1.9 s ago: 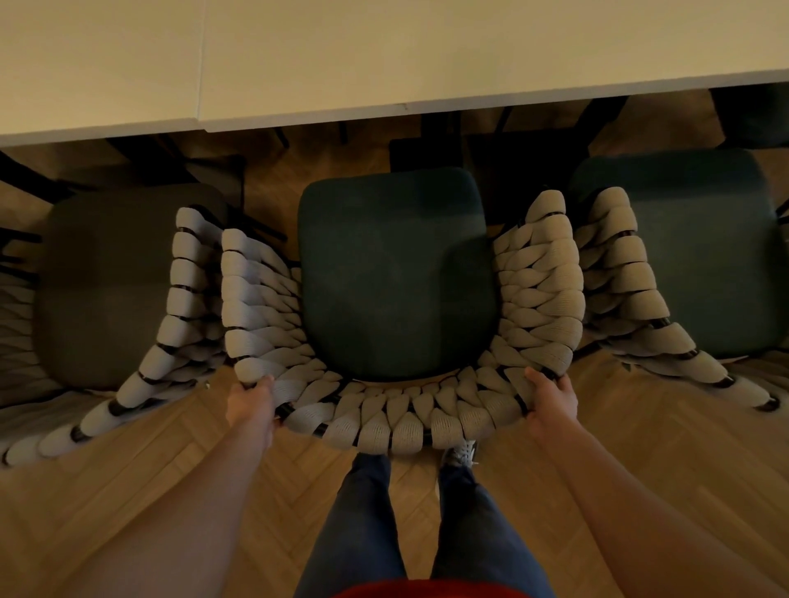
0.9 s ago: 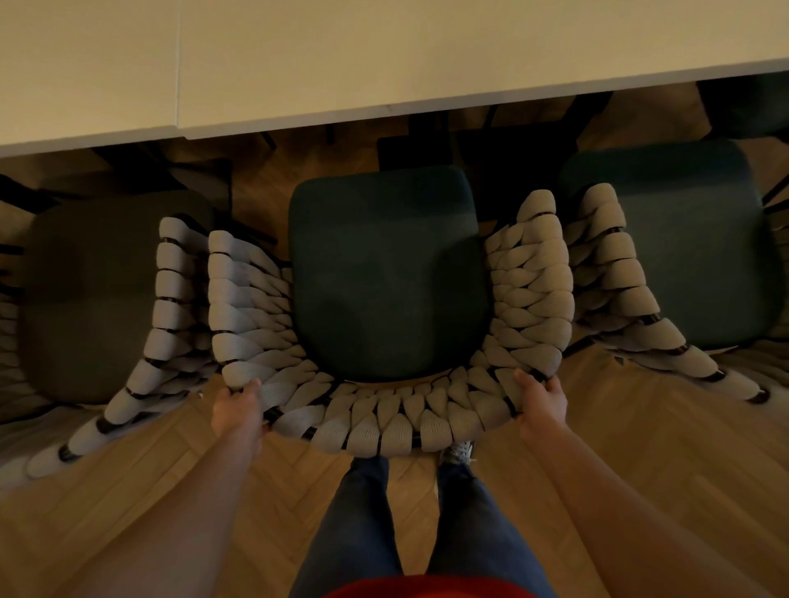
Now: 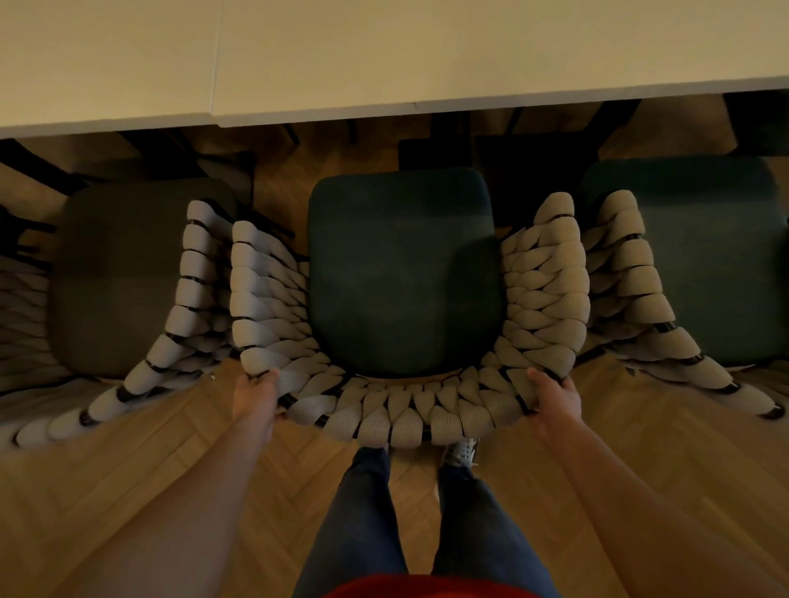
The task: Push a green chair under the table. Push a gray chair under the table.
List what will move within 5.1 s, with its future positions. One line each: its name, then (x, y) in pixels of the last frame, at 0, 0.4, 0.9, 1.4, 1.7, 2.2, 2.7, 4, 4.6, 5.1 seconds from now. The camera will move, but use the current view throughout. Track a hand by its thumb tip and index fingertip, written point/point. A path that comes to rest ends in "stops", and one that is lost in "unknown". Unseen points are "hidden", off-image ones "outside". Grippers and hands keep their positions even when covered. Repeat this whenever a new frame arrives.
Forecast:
left hand: (277, 370)/(262, 372) (289, 388)/(264, 379) (289, 391)/(265, 381) (294, 387)/(270, 378) (299, 384)/(270, 373) (295, 389)/(266, 376) (208, 429)/(214, 427) outside outside outside
right hand: (533, 368)/(549, 365) (538, 367)/(552, 361) (539, 369)/(553, 362) (545, 372)/(558, 366) (549, 368)/(564, 362) (545, 369)/(562, 367) (473, 424)/(482, 430) (124, 369)/(169, 373) (116, 380)/(158, 374) (130, 378)/(167, 368)

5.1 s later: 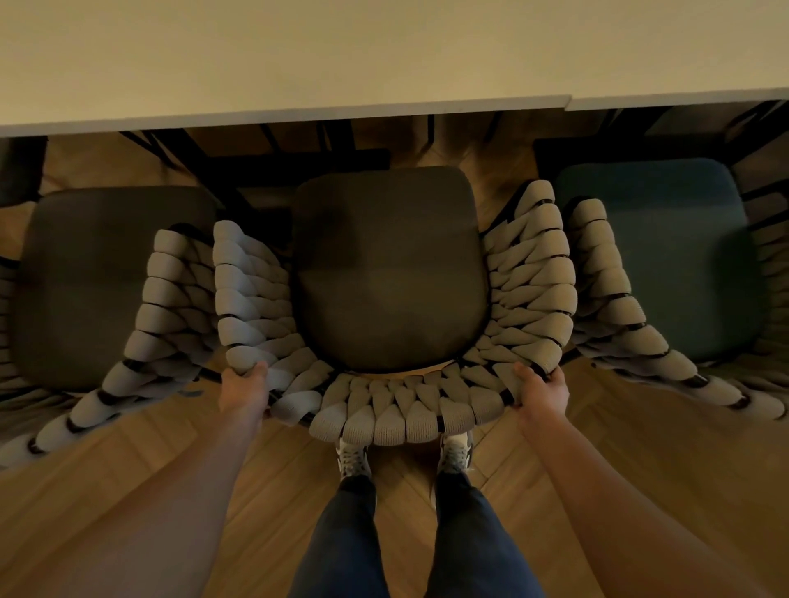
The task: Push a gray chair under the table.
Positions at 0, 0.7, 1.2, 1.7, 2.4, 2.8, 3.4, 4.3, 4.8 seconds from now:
gray woven chair: (89, 302) (89, 302) (89, 302) (89, 302) (89, 302) (89, 302) (89, 302) (65, 307) (61, 310)
left hand: (262, 362)/(234, 371) (249, 358)/(226, 368) (253, 360)/(230, 369) (256, 361)/(234, 368) (261, 365)/(242, 369) (220, 413)/(225, 416) (22, 532)/(39, 527) outside outside
right hand: (515, 365)/(534, 355) (503, 369)/(523, 360) (507, 372)/(527, 362) (513, 367)/(530, 357) (514, 367)/(532, 358) (494, 414)/(474, 414) (203, 470)/(214, 460) (71, 400)/(128, 396) (83, 397)/(126, 404)

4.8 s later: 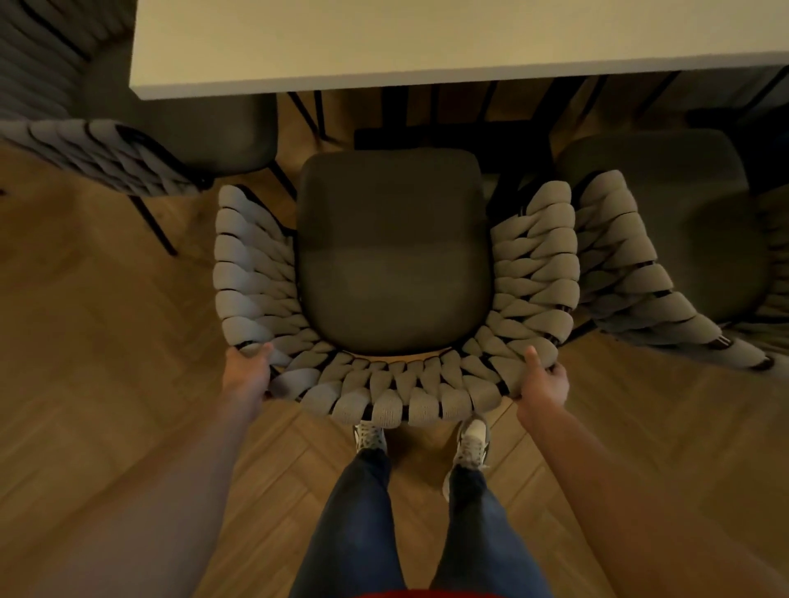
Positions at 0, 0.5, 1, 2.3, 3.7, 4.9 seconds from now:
left hand: (270, 343)/(242, 345) (291, 353)/(265, 356) (286, 338)/(265, 342) (283, 343)/(259, 348) (252, 350)/(247, 354) outside
right hand: (531, 346)/(543, 356) (554, 349)/(563, 356) (547, 337)/(557, 344) (545, 339)/(555, 344) (517, 325)/(531, 317) outside/(11, 210)

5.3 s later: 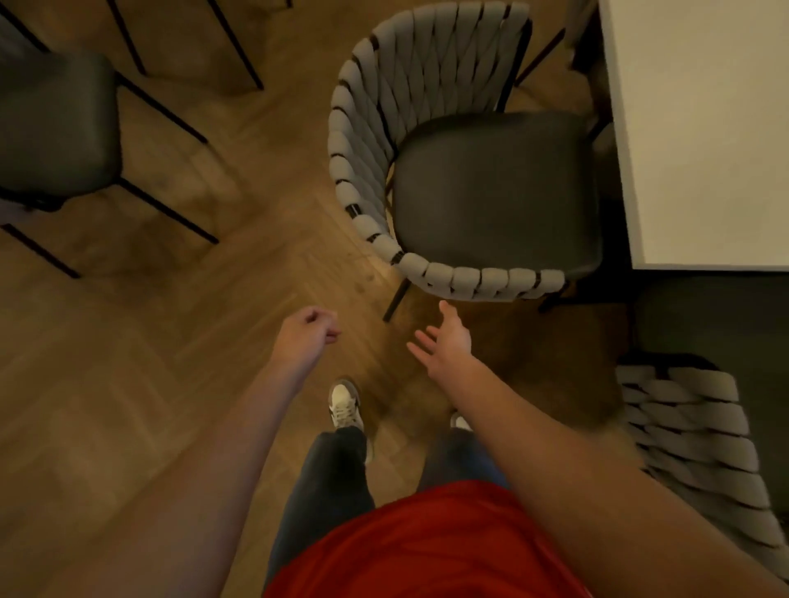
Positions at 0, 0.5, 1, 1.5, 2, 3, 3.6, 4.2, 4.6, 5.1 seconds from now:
left hand: (334, 309)/(341, 318) (296, 188)/(298, 196) (347, 92)/(338, 90) (404, 35)/(392, 39) (403, 25)/(395, 27) (413, 26)/(402, 28) (412, 33)/(404, 35) (425, 36)/(416, 38) stops
right hand: (435, 303)/(438, 312) (401, 239)/(399, 262) (412, 235)/(403, 257) (396, 227)/(394, 260) (394, 219)/(398, 242) (402, 222)/(407, 247) (402, 230)/(408, 251) (414, 232)/(419, 256) stops

